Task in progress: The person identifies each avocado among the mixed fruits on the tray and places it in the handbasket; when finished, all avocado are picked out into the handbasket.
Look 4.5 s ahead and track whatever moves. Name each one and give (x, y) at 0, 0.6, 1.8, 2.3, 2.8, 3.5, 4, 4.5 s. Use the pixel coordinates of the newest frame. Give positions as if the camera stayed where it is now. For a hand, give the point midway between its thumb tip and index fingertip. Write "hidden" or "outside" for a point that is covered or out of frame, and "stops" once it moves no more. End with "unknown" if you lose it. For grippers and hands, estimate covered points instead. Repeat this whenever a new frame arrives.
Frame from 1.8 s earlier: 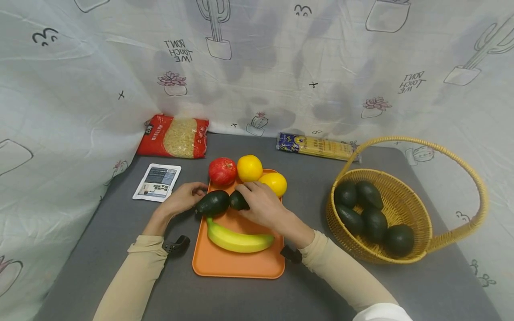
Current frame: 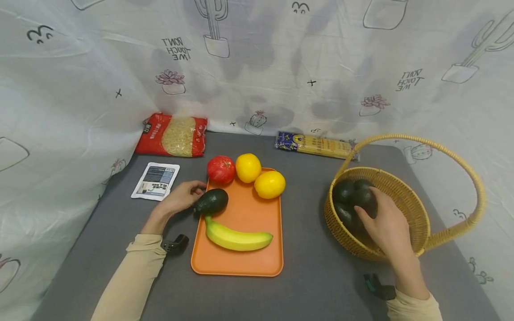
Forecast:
dark green avocado: (365, 201) (362, 201) (390, 202) (387, 211) stops
right hand: (362, 199) (361, 199) (391, 200) (387, 211) (374, 201) (262, 192) (211, 204) (208, 211)

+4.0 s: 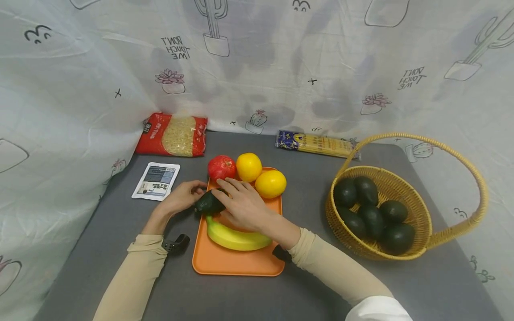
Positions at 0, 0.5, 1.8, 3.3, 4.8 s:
dark green elongated avocado: (211, 202) (211, 202) (304, 189) (367, 203) (357, 188)
right hand: (212, 204) (208, 212) (298, 192) (363, 200) (351, 203)

